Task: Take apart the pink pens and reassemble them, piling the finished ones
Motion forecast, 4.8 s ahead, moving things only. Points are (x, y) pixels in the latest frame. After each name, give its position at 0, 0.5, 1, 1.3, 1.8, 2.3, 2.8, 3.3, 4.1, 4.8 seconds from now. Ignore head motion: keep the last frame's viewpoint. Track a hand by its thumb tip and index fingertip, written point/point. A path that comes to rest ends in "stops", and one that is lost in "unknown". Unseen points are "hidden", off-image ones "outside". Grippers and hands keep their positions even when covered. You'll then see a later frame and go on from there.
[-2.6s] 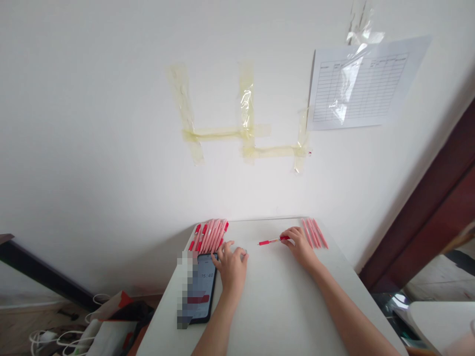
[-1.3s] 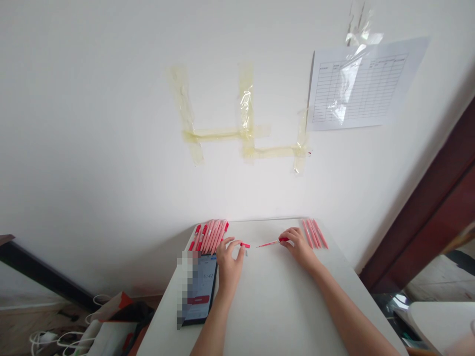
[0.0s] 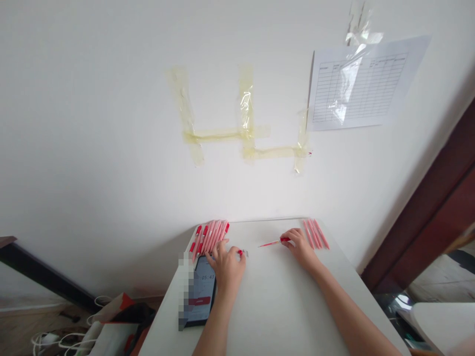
red ink refill: (270, 243) (270, 243) (270, 244) (267, 247) (265, 250) (257, 248) (262, 259) (267, 260) (264, 265) (257, 256)
left hand: (239, 254)/(240, 254) (236, 253)/(236, 251) (236, 252)/(234, 247) (253, 255)/(253, 249) (253, 256)/(255, 257) (242, 256)/(246, 254) (245, 259)/(252, 260) (252, 257)/(256, 254) (256, 262)/(264, 265) (257, 261)/(255, 260)
right hand: (283, 241)/(280, 241) (283, 241)/(280, 242) (283, 241)/(280, 242) (281, 243)/(277, 243) (280, 244)/(276, 244) (290, 234)/(287, 234) (289, 233)/(287, 234) (283, 242)/(281, 241) stops

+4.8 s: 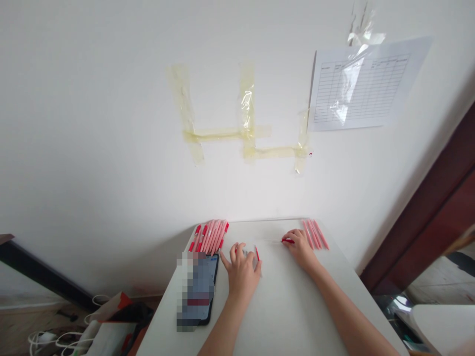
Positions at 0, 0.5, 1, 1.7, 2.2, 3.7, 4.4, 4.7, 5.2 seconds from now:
clear pen barrel with red cap: (281, 241) (280, 244) (277, 251) (277, 249) (279, 248) (279, 239) stops
red ink refill: (258, 256) (256, 256) (254, 259) (250, 262) (250, 262) (251, 260) (262, 250) stops
left hand: (257, 261)/(255, 260) (255, 259)/(258, 253) (256, 262)/(256, 255) (240, 250)/(238, 243) (236, 249)/(235, 243) (239, 254)/(243, 250) (242, 256)/(248, 252) (243, 255)/(249, 255) (248, 254)/(252, 254)
right hand: (285, 242)/(282, 242) (285, 243)/(281, 245) (284, 245)/(277, 248) (282, 245)/(275, 248) (283, 245)/(276, 245) (256, 271)/(260, 268) (273, 253)/(273, 255) stops

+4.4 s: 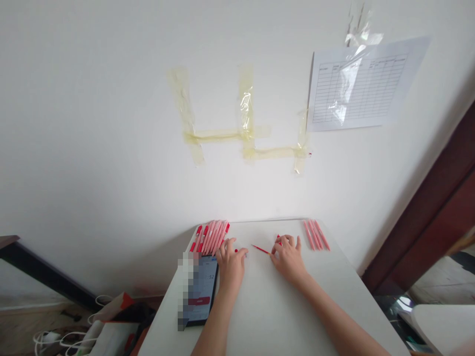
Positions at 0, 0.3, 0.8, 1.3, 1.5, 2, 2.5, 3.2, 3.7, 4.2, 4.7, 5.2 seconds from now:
red ink refill: (262, 250) (262, 250) (261, 251) (266, 241) (267, 244) (265, 248) (264, 251) (264, 251) (263, 253) (263, 254) (259, 250) (258, 250)
left hand: (242, 256)/(248, 252) (243, 255)/(249, 255) (248, 254)/(252, 254) (245, 253)/(248, 253) (245, 253)/(248, 254) (247, 253)/(249, 253) (248, 254)/(250, 253) (249, 255)/(252, 254) (250, 257)/(254, 256) (252, 258)/(255, 257) (248, 255)/(250, 255) (246, 255)/(248, 255)
right hand: (273, 253)/(273, 254) (274, 252)/(273, 255) (272, 252)/(272, 254) (278, 242)/(277, 245) (280, 243)/(278, 246) (278, 245)/(274, 247) (278, 246)/(273, 248) (277, 246)/(272, 248) (275, 248)/(271, 251) (274, 249)/(270, 251) (291, 243)/(277, 239) (285, 245)/(280, 246)

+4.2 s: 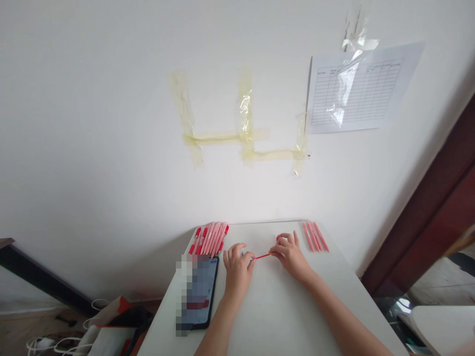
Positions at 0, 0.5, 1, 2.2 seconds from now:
left hand: (252, 260)/(255, 260) (247, 257)/(249, 257) (245, 257)/(248, 257) (244, 257)/(246, 256)
right hand: (273, 251)/(269, 254) (290, 245)/(276, 241) (285, 247)/(280, 248) (293, 238)/(288, 239)

